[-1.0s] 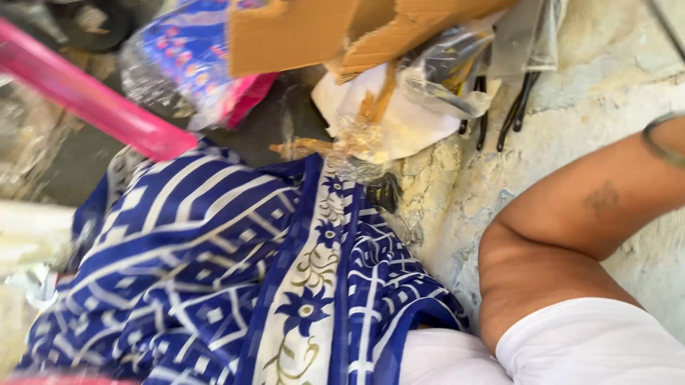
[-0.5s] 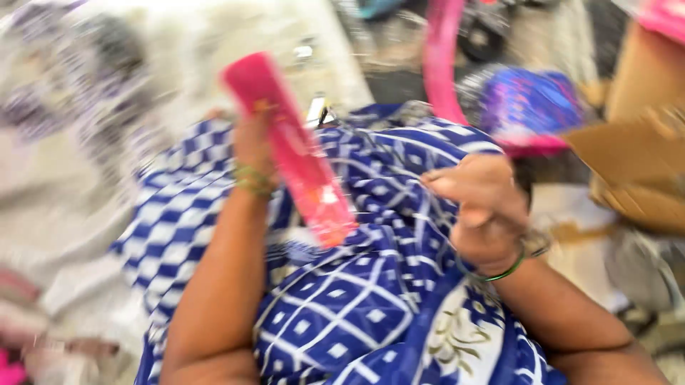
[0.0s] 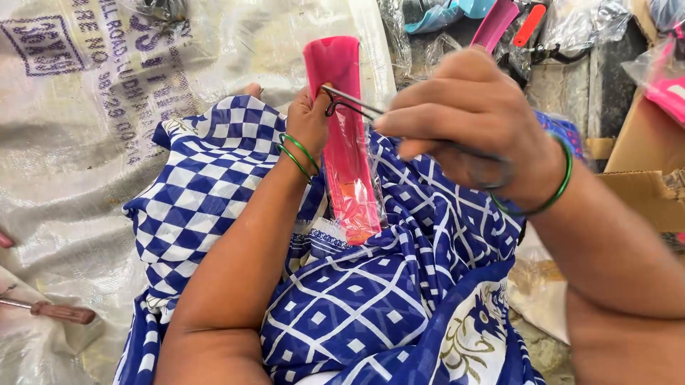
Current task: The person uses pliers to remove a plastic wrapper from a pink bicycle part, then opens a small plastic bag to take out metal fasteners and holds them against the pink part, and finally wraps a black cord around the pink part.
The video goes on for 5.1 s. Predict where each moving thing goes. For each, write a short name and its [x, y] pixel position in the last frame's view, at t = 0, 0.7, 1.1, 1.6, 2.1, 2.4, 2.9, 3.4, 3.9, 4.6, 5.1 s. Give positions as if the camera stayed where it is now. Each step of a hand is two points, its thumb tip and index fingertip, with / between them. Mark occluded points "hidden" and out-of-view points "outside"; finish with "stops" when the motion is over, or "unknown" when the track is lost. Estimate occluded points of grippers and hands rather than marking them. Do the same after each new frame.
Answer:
pink plastic-wrapped bicycle mudguard: [345, 144] [323, 159] [319, 156] [314, 131] [317, 156] [331, 179] [327, 197] [330, 184] [337, 73] [301, 100] [315, 104]
black wire mudguard stay: [366, 109] [295, 145] [271, 148] [317, 74] [340, 101] [368, 140] [388, 158] [395, 159] [383, 134] [348, 157] [344, 165]
left hand: [327, 86]/[334, 95] [298, 82]/[301, 71] [314, 86]/[313, 77] [304, 80]/[303, 80] [335, 106]/[335, 99] [357, 144]/[350, 136] [377, 159]/[366, 146] [359, 141]/[374, 138] [304, 117]/[356, 134] [344, 157]/[345, 153] [343, 155]/[346, 152]
right hand: [394, 156]/[389, 130] [301, 119]/[287, 119] [277, 120]/[248, 113] [362, 94]/[358, 30] [345, 121]/[364, 42] [398, 146]/[389, 86] [380, 163]/[377, 139] [383, 156]/[388, 141] [366, 132]/[358, 131] [356, 143]/[347, 144] [348, 148]/[348, 148]

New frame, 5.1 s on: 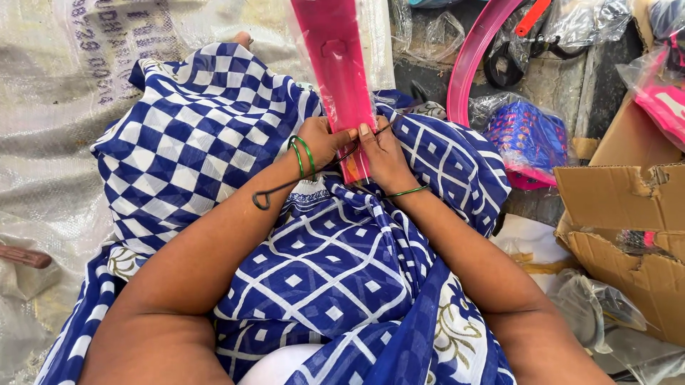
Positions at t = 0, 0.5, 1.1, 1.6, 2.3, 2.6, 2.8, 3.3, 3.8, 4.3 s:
pink plastic-wrapped bicycle mudguard: [339, 75] [343, 78] [339, 84] [346, 83] [342, 83] [347, 86] [347, 89] [354, 91] [361, 92] [355, 94]
black wire mudguard stay: [354, 143] [356, 144] [355, 141] [355, 141] [365, 132] [362, 135] [362, 135] [357, 143] stops
left hand: [356, 133]/[358, 131] [352, 133]/[352, 138] [351, 134]/[348, 140] [349, 123]/[348, 139] [339, 123]/[355, 144] [358, 149]/[351, 155] [354, 148]/[351, 147] [352, 150]/[351, 149] [353, 146]/[348, 150] [352, 142]/[346, 147]
right hand: [364, 126]/[362, 127] [361, 130]/[362, 119] [364, 143]/[373, 138] [367, 141]/[379, 136] [371, 141]/[380, 141] [367, 146]/[374, 145] [371, 140]/[380, 140] [368, 150]/[372, 147] [366, 151]/[373, 147] [414, 185]/[403, 168]

